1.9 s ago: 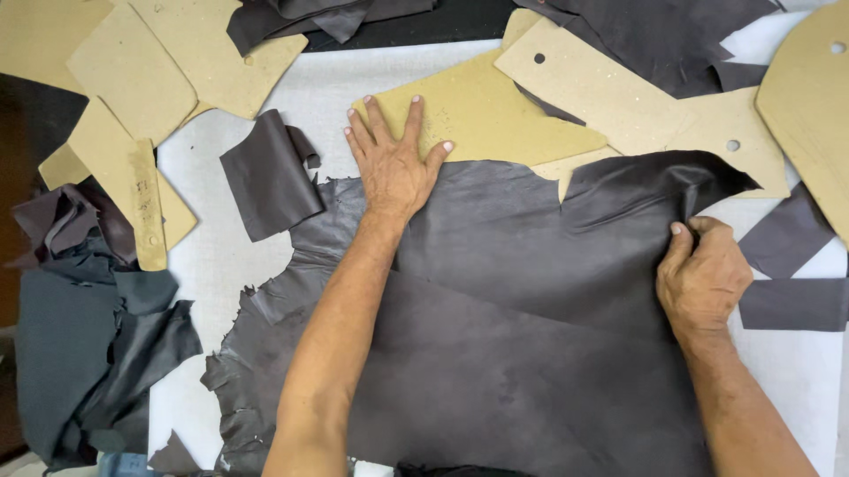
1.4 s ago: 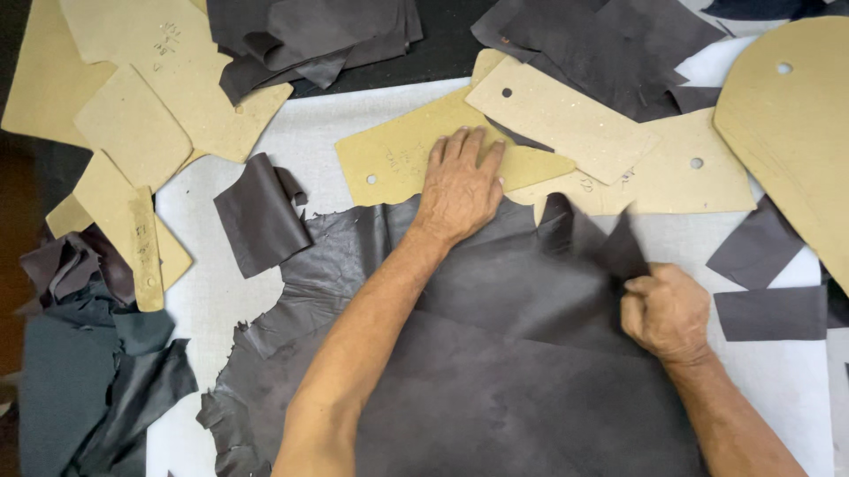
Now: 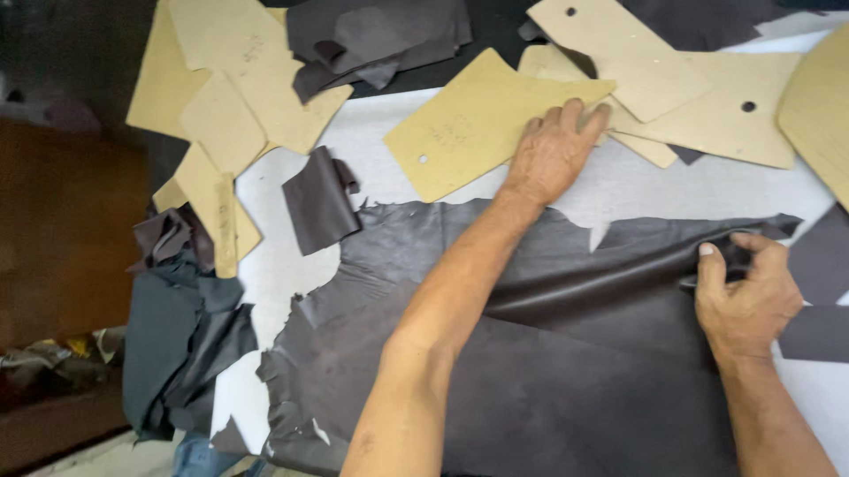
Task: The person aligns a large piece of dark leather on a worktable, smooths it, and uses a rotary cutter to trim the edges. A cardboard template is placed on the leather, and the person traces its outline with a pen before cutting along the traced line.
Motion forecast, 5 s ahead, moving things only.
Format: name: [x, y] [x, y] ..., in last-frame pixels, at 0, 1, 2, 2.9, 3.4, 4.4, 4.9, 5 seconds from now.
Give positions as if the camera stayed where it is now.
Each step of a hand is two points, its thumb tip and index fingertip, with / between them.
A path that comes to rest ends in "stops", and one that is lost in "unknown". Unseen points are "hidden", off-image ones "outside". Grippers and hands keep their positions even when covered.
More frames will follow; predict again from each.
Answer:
large dark leather hide: [511, 331] [507, 331] [505, 276] [508, 320] [508, 336] [371, 333] [410, 308] [408, 307]
sleeve-shaped matte leather panel: [517, 397] [524, 395] [504, 353] [518, 367] [555, 301] [551, 352] [455, 382] [453, 379]
wide beige cardboard template with hole: [723, 109] [745, 127] stops
left hand: [583, 139]/[608, 107] [386, 220]/[375, 217] [356, 155]/[347, 158] [376, 363]/[339, 328] [288, 363]/[262, 361] [255, 384]/[241, 376] [300, 302]/[281, 296] [298, 301]/[280, 298]
right hand: [709, 255]/[739, 253] [671, 204]/[685, 191] [657, 131]/[660, 132] [638, 405]/[681, 357] [669, 383]/[731, 336] [458, 363]/[476, 311] [373, 420]/[390, 367] [370, 421]/[387, 366]

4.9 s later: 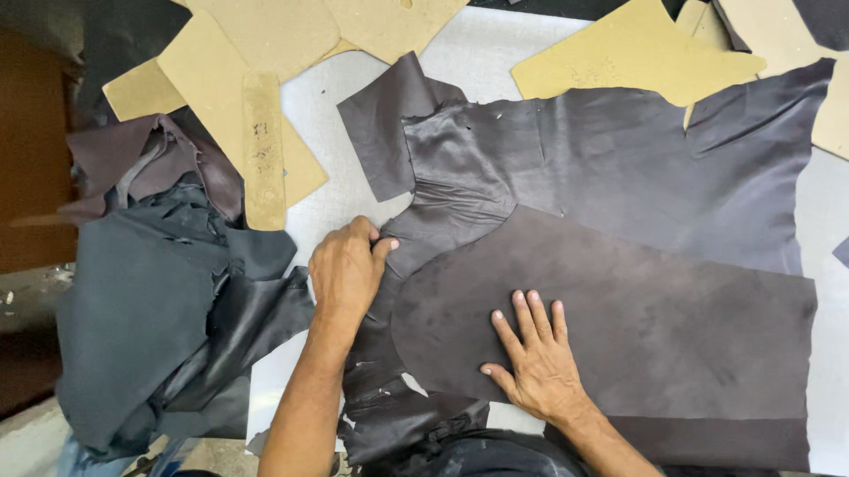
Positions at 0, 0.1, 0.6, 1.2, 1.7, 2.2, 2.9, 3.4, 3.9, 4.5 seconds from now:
large dark leather hide: [584, 252] [582, 253] [566, 244] [562, 235] [561, 237] [564, 243] [569, 245] [581, 254] stops
left hand: [396, 242]/[370, 235] [394, 242]/[370, 236] [384, 246]/[348, 239] [360, 267]/[351, 277] [341, 271]/[320, 278] [359, 360]/[319, 366] [373, 379]/[356, 369] [427, 370]/[408, 332] [424, 383]/[406, 347] [505, 221]/[491, 170]
right hand: [486, 369]/[500, 313] [484, 370]/[498, 313] [479, 364]/[495, 306] [406, 307]/[406, 251] [403, 311]/[406, 251] [451, 317]/[457, 276] [464, 369]/[461, 316] [756, 370]/[787, 359] [755, 385]/[784, 376] [755, 385]/[784, 376]

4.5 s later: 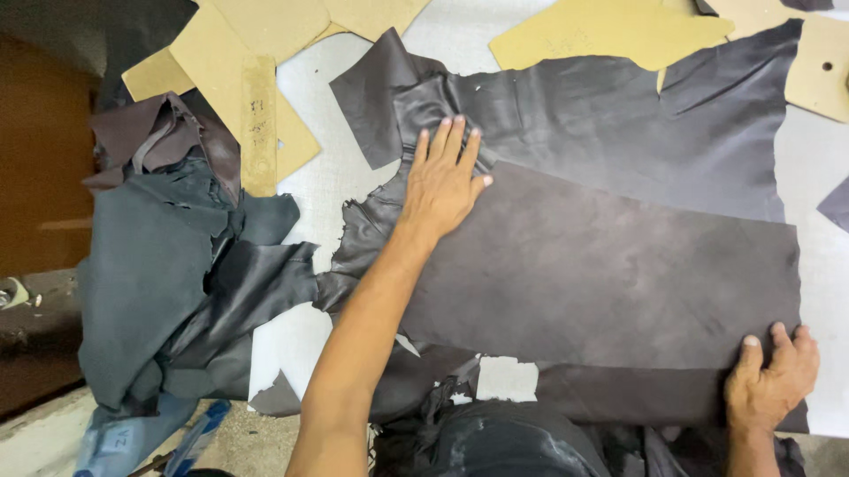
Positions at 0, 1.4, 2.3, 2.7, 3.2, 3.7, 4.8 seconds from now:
sleeve-shaped matte leather panel: [590, 278] [612, 287] [618, 288] [611, 279] [557, 262] [611, 284] [630, 296]
left hand: [488, 181]/[473, 133] [429, 345]/[406, 319] [439, 331]/[413, 302] [440, 326]/[412, 298] [430, 307]/[390, 285] [454, 302]/[436, 267] [477, 308]/[443, 246]
right hand: [747, 342]/[775, 332] [741, 363]/[770, 353] [746, 362]/[781, 355] [740, 362]/[778, 348] unknown

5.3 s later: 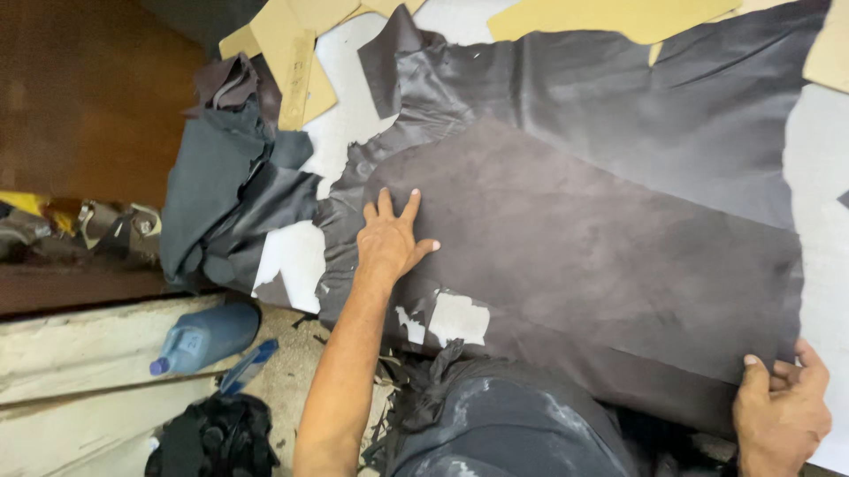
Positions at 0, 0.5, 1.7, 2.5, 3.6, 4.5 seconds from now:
sleeve-shaped matte leather panel: [577, 252] [583, 232] [555, 256] [586, 253] [591, 235] [624, 248]
left hand: [436, 247]/[415, 189] [439, 247]/[416, 182] [451, 262]/[423, 192] [449, 257]/[422, 188] [407, 202]/[392, 170] [498, 262]/[499, 262]
right hand: [750, 364]/[796, 357] [748, 374]/[762, 358] [749, 374]/[760, 364] [748, 373]/[758, 368] [644, 243]/[662, 239] [641, 255]/[660, 254]

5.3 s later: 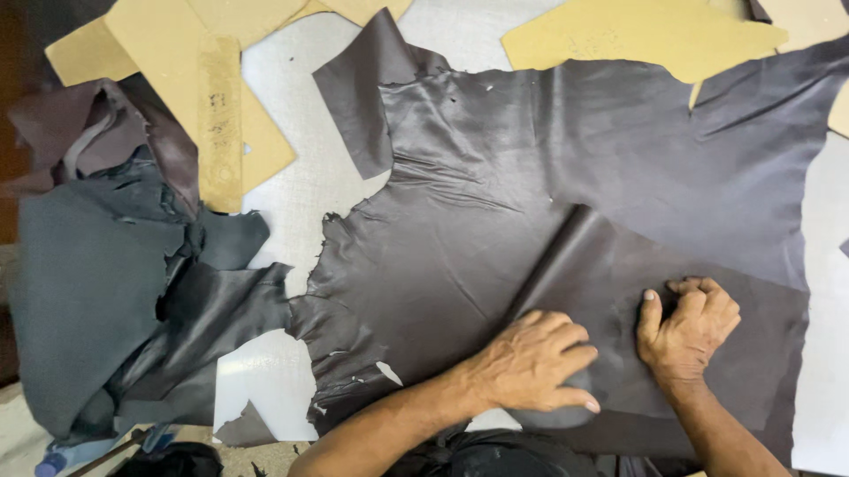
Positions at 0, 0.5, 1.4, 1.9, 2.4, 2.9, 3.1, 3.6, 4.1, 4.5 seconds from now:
sleeve-shaped matte leather panel: [643, 325] [630, 328] [630, 328] [624, 313] [592, 321] [585, 311] [589, 300] stops
left hand: [588, 406]/[582, 350] [503, 227]/[519, 164] [606, 433]/[585, 399] [595, 407]/[583, 393] [412, 283]/[400, 283] [377, 291]/[361, 272] [429, 314]/[426, 293] [390, 302]/[377, 282] [369, 305]/[367, 287] [498, 355]/[496, 318]
right hand: [648, 292]/[673, 294] [647, 295]/[671, 296] [644, 293]/[668, 297] [651, 297]/[670, 301] [648, 291]/[671, 297] [650, 291]/[672, 298] [659, 300]/[676, 302] [663, 299]/[680, 294] [657, 294]/[673, 288] [550, 426]/[549, 414]

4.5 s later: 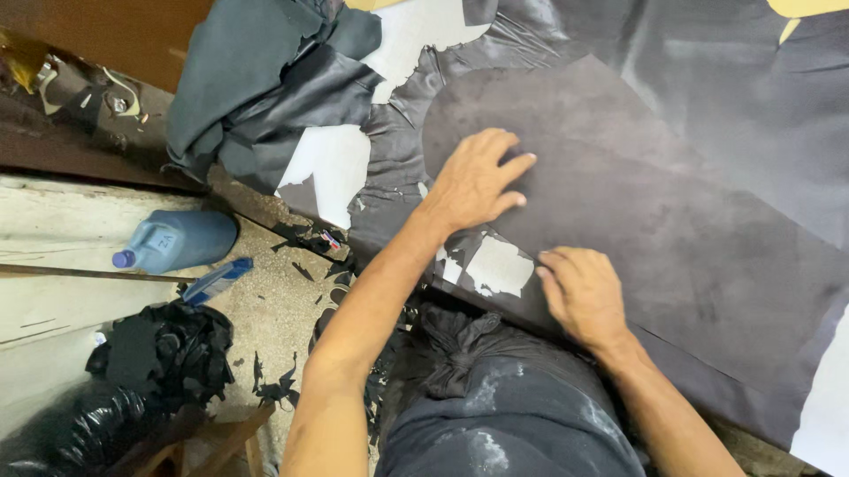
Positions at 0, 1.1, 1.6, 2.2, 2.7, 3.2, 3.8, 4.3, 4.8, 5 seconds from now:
sleeve-shaped matte leather panel: [630, 212] [630, 212] [630, 212] [630, 212] [630, 212] [620, 215] [595, 205] [622, 205] stops
left hand: [518, 199]/[529, 156] [527, 212]/[549, 170] [528, 211]/[550, 169] [528, 211]/[550, 169] [530, 212]/[550, 166] [529, 210]/[550, 164] [532, 212]/[552, 167] [493, 181]/[499, 133] [504, 190]/[506, 133] [503, 192]/[505, 136]
right hand: [543, 274]/[545, 259] [471, 267]/[470, 257] [492, 238]/[494, 227] [538, 261]/[547, 248] [724, 343]/[782, 340] [723, 335]/[780, 333] [742, 339]/[805, 330] [749, 337]/[814, 330] [699, 299]/[761, 282] [699, 294]/[761, 276]

